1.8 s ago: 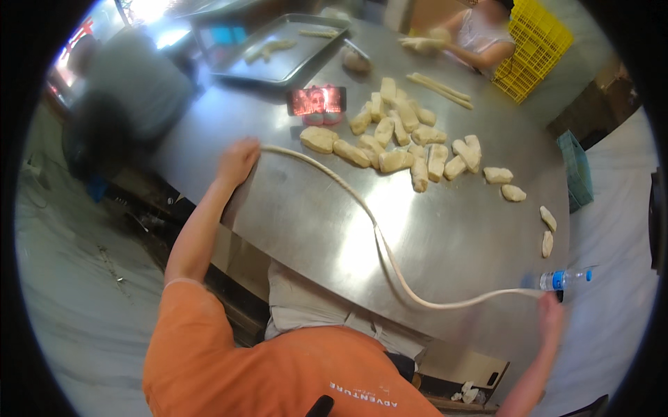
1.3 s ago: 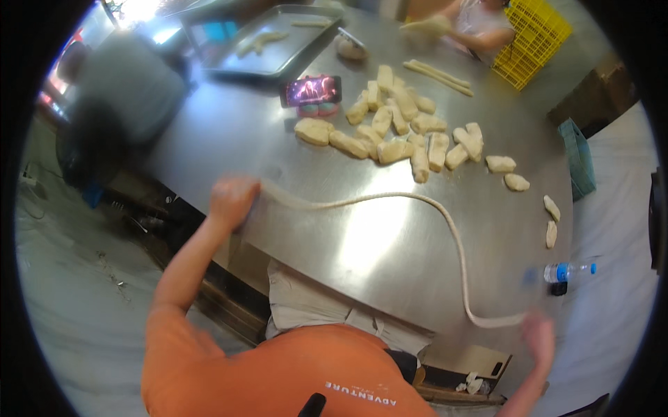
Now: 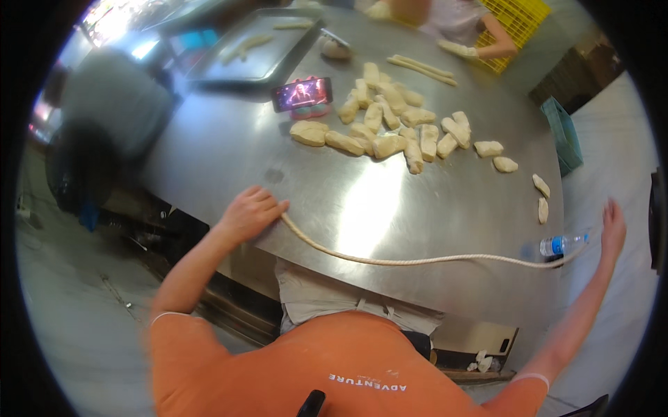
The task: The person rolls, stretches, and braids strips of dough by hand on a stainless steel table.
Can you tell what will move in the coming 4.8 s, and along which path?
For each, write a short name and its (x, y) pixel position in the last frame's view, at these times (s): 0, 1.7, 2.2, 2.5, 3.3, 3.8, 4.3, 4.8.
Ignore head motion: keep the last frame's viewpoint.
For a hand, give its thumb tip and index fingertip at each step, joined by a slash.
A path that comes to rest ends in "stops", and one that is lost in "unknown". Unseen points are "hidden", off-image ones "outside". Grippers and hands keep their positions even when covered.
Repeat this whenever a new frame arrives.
long dough rope, made into a short twist: (417, 262) (387, 214) (374, 183) (344, 222) (384, 204) (394, 213) (406, 201) (421, 197)
left hand: (270, 214)/(273, 209) (337, 189)/(336, 182) (305, 184)/(305, 177) (306, 187)/(307, 179) (370, 208)/(359, 188) (376, 225)/(371, 176) (406, 215)/(397, 196) (422, 208)/(413, 192)
right hand: (602, 210)/(606, 202) (422, 281)/(431, 258) (429, 227)/(432, 221) (383, 258)/(386, 241) (394, 217)/(401, 190) (383, 222)/(378, 207) (409, 205)/(406, 195) (424, 206)/(422, 193)

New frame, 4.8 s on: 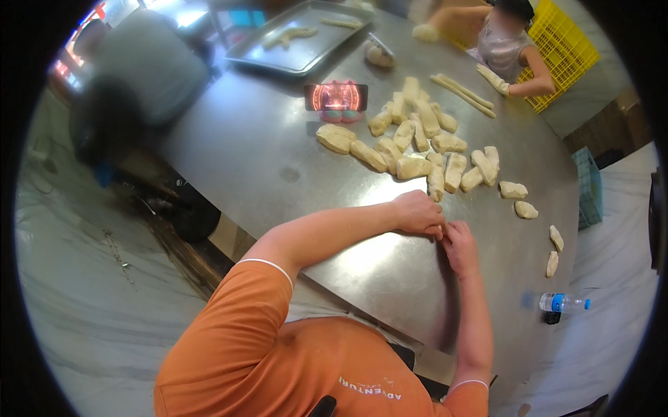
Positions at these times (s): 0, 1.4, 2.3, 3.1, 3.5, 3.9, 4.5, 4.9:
long dough rope, made into a short twist: (439, 228) hidden (290, 44) stops
dough piece, made into a long twist: (551, 264) (554, 262) (422, 271) (420, 238) (401, 270) (378, 261) (396, 251) (394, 262)
left hand: (437, 241)/(432, 223) (416, 252)/(434, 230) (367, 243)/(378, 221) (326, 225)/(328, 205) (350, 241)/(356, 218) (366, 274)/(376, 253) (340, 238)/(355, 224) (392, 267)/(402, 241)
right hand: (439, 239)/(441, 225) (546, 256)/(550, 263) (415, 268)/(431, 245) (415, 229)/(433, 207) (414, 264)/(426, 248) (396, 269)/(399, 250) (430, 275)/(431, 261) (391, 269)/(405, 246)

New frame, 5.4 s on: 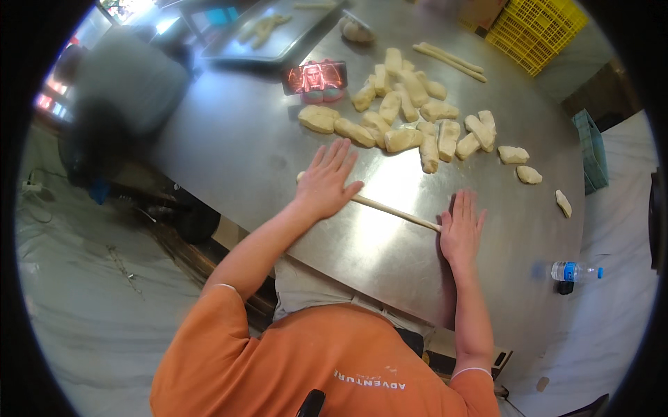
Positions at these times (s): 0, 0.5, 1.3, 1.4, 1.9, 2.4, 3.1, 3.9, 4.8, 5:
dough piece, made into a long twist: (388, 210) (373, 240) (371, 214) (381, 206) (373, 208) (369, 207) (379, 193) (380, 198) (377, 209) (364, 210)
left hand: (356, 192)/(355, 164) (316, 208)/(311, 176) (330, 195)/(331, 164) (354, 184)/(358, 153) (339, 191)/(337, 162) (288, 170)/(279, 142) (277, 157)/(270, 131) (372, 204)/(372, 172) (273, 154)/(264, 132) (259, 155)/(251, 133)
right hand: (435, 229)/(452, 203) (436, 271)/(451, 244) (440, 242)/(454, 217) (423, 209)/(433, 184) (392, 217)/(396, 192) (443, 243)/(453, 219) (474, 241)/(490, 219) (387, 209)/(398, 183) (478, 255)/(493, 236) (478, 260)/(490, 239)

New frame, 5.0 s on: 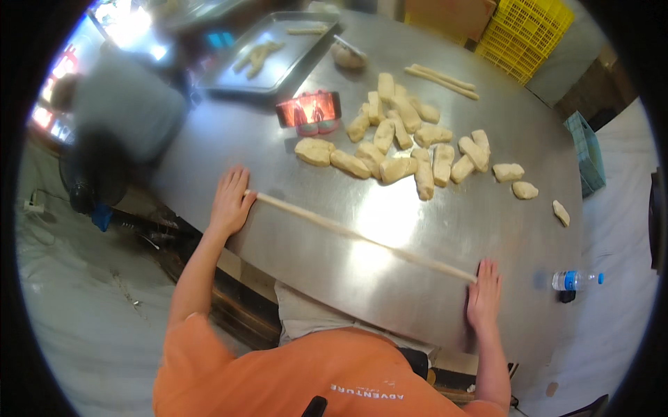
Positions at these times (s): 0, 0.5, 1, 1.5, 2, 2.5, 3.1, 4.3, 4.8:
dough piece, made into a long twist: (362, 238) (371, 227) (371, 264) (376, 222) (351, 241) (386, 236) (379, 254) (397, 238) (394, 222)
left hand: (257, 187)/(248, 165) (254, 168)/(243, 147) (267, 218)/(264, 223) (209, 194)/(207, 196) (328, 226)/(337, 201) (311, 212)/(315, 205) (320, 258)/(329, 226) (340, 234)/(335, 198) (354, 216)/(345, 178)
right hand: (477, 278)/(489, 257) (485, 262)/(498, 243) (468, 275)/(464, 279) (524, 275)/(523, 279) (438, 263)/(440, 244) (462, 241)/(464, 239) (439, 273)/(438, 260) (468, 250)/(469, 242) (457, 239)/(459, 228)

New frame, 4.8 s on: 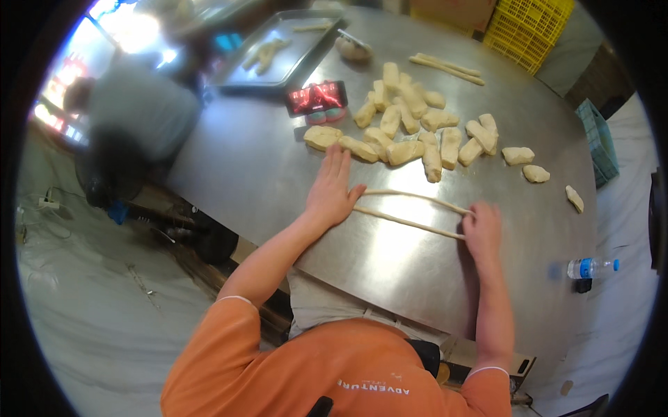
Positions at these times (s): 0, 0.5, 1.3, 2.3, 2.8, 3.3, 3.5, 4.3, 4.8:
dough piece, made into a long twist: (403, 206) (393, 205) (395, 209) (396, 213) (392, 200) (389, 232) (396, 206) (389, 200) (386, 212)
left hand: (363, 201)/(353, 164) (369, 217)/(364, 177) (375, 221)/(371, 180) (385, 221)/(379, 182) (396, 207)/(389, 168) (392, 251)/(395, 211) (407, 217)/(400, 178) (419, 213)/(409, 175) (419, 243)/(422, 203)
right hand: (468, 224)/(469, 213) (457, 231)/(460, 226) (454, 231)/(456, 226) (465, 225)/(466, 219) (451, 215)/(456, 206) (452, 244)/(454, 232) (460, 220)/(463, 210) (458, 211)/(460, 206) (453, 224)/(456, 210)

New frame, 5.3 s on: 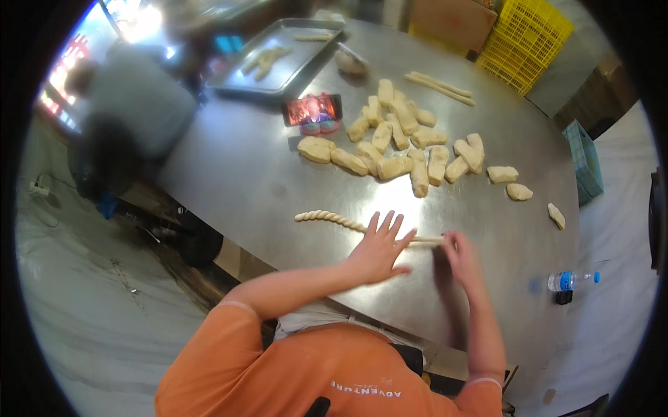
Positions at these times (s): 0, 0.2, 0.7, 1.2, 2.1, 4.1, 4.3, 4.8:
dough piece, made into a long twist: (374, 231) (375, 220) (375, 233) (373, 214) (373, 226) (381, 222) (383, 213) (382, 216)
left hand: (411, 266)/(412, 226) (420, 252)/(421, 214) (420, 271)/(426, 232) (437, 244)/(438, 205) (441, 267)/(446, 228) (454, 280)/(462, 242) (454, 277)/(465, 241) (458, 257)/(463, 241)
right hand: (446, 244)/(447, 239) (439, 235)/(443, 221) (444, 251)/(448, 246) (444, 240)/(447, 234) (449, 253)/(451, 243) (461, 257)/(463, 251) (461, 254)/(461, 246) (459, 263)/(462, 260)

